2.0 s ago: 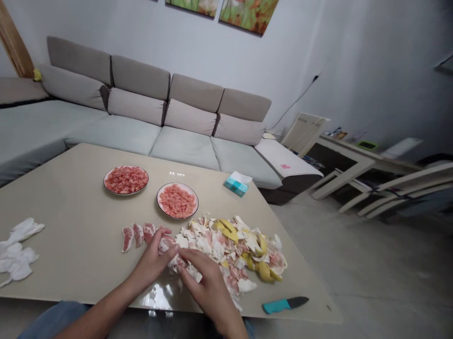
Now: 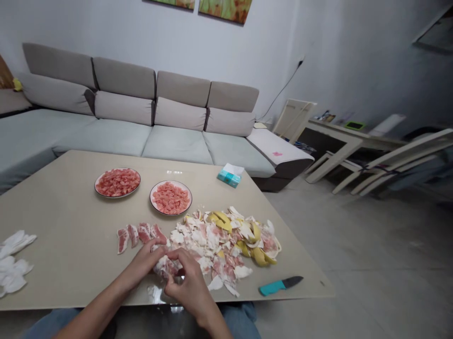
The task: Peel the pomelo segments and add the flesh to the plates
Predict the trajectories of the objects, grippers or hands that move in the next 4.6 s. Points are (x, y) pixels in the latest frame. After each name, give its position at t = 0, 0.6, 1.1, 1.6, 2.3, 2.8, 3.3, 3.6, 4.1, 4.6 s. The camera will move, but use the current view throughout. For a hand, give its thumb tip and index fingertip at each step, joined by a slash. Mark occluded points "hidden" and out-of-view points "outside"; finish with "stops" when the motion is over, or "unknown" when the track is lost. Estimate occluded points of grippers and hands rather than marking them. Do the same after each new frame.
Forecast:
peeled pomelo chunk: (167, 266) (164, 252) (166, 259) (162, 257) (163, 258) (159, 258) (162, 256) (160, 258) (160, 262) (156, 262)
left hand: (165, 245)/(168, 243) (171, 247)/(167, 236) (166, 239)/(167, 245) (162, 236)/(162, 242) (164, 236)/(162, 242) (161, 233)/(162, 241) (159, 234)/(161, 235) (157, 237)/(159, 240) (159, 238)/(161, 241) (155, 238)/(157, 243)
right hand: (174, 279)/(166, 259) (173, 267)/(167, 250) (169, 273)/(164, 259) (161, 267)/(161, 254) (168, 268)/(163, 258) (163, 280)/(159, 253) (163, 257)/(161, 249) (164, 260)/(160, 250) (167, 258)/(162, 258) (170, 252)/(163, 261)

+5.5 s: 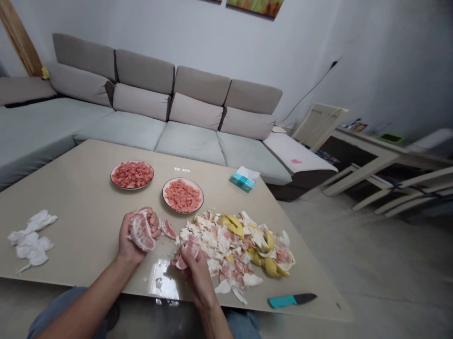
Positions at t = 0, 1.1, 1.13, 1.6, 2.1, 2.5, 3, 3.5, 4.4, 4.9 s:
peeled pomelo chunk: (142, 231) (143, 212) (144, 213) (171, 237) (174, 246) (175, 242) (177, 247) (179, 255) (171, 247) (172, 247)
pink pomelo segment: (188, 252) hidden hidden (151, 223) stops
left hand: (142, 212)/(150, 217) (137, 203)/(137, 198) (139, 205)/(139, 199) (174, 241)/(175, 221) (178, 230)/(178, 224) (178, 241)/(179, 223) (180, 254)/(184, 231) (183, 263)/(189, 239) (176, 238)/(177, 237) (174, 232)/(175, 233)
right hand: (185, 248)/(184, 246) (152, 222)/(149, 216) (157, 221)/(153, 215) (178, 256)/(181, 229) (177, 260)/(181, 230) (183, 255)/(184, 232) (187, 259)/(185, 251) (191, 245)/(196, 257) (180, 250)/(172, 245) (182, 242)/(179, 255)

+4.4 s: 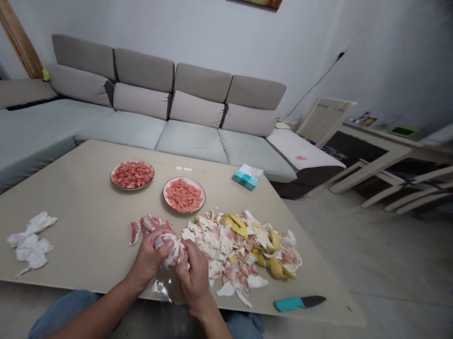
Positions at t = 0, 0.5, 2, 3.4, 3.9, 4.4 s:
peeled pomelo chunk: (170, 250) (171, 250) (172, 243) (160, 250) stops
pink pomelo segment: hidden hidden hidden (190, 229) (141, 224) (138, 227)
left hand: (175, 240)/(176, 239) (173, 234)/(174, 234) (168, 222)/(175, 224) (167, 226)/(179, 238) unknown
right hand: (180, 253)/(172, 247) (182, 244)/(179, 257) (176, 251)/(175, 235) (191, 233)/(186, 227) (147, 231)/(141, 220) unknown

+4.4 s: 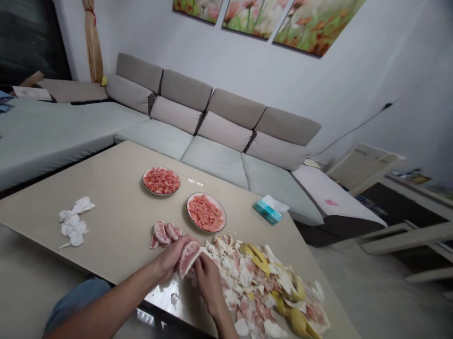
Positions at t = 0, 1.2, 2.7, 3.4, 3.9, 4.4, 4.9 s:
peeled pomelo chunk: (188, 258) (209, 268) (211, 258) (203, 269) (204, 271) (201, 271) (207, 265)
left hand: (193, 233)/(202, 246) (215, 277)/(216, 251) (213, 254)/(212, 242) (199, 249)/(203, 253) (202, 250)/(205, 257) (201, 248)/(202, 251) (208, 253)/(210, 255)

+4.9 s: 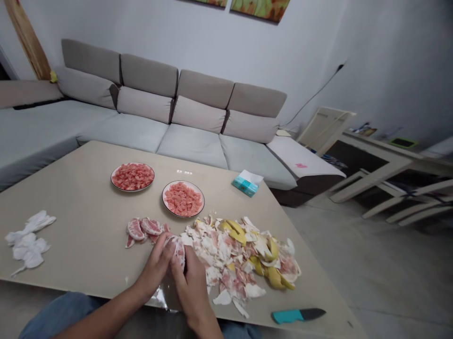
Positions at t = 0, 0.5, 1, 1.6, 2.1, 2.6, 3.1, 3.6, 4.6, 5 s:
peeled pomelo chunk: (175, 252) (173, 262) (178, 251) (168, 258) (166, 250) (149, 244) (156, 254) (163, 263) (156, 276) (160, 273)
pink pomelo segment: hidden hidden hidden (182, 259) (182, 255) (199, 240) (179, 241) (182, 240) (187, 265) (187, 263)
left hand: (173, 241)/(179, 241) (169, 239)/(174, 243) (180, 243)/(182, 236) (173, 235)/(186, 244) (167, 230)/(172, 226) (158, 223)/(163, 224) (179, 242)/(179, 238) (186, 252)/(184, 242) (187, 272)/(191, 266) (189, 264)/(192, 261)
right hand: (174, 257)/(173, 257) (179, 258)/(172, 258) (183, 252)/(179, 258) (189, 250)/(174, 252) (189, 245)/(182, 248) (201, 243)/(197, 238) (191, 251)/(191, 240) (195, 253)/(192, 262) (196, 254)/(192, 255) (197, 257)/(190, 258)

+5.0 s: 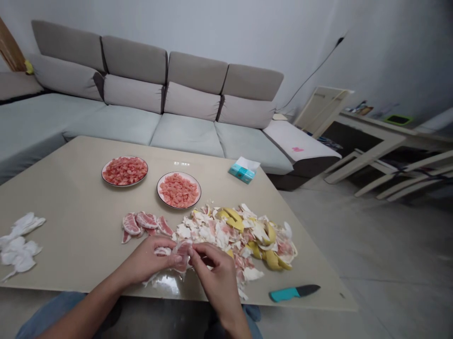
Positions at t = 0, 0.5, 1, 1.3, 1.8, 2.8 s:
peeled pomelo chunk: (154, 268) (154, 272) (155, 272) (156, 271) (153, 268) (160, 245)
pink pomelo segment: (183, 256) (183, 258) (184, 258) (182, 249) (179, 243) (175, 236)
left hand: (184, 257)/(188, 254) (185, 258)/(188, 256) (185, 258)/(188, 258) (182, 249)/(182, 256) (177, 245)/(177, 250) (176, 241)/(177, 242)
right hand: (192, 249)/(185, 251) (192, 249)/(190, 257) (193, 246)/(191, 252) (194, 244)/(195, 252) (238, 240)/(238, 241) (219, 242)/(220, 239)

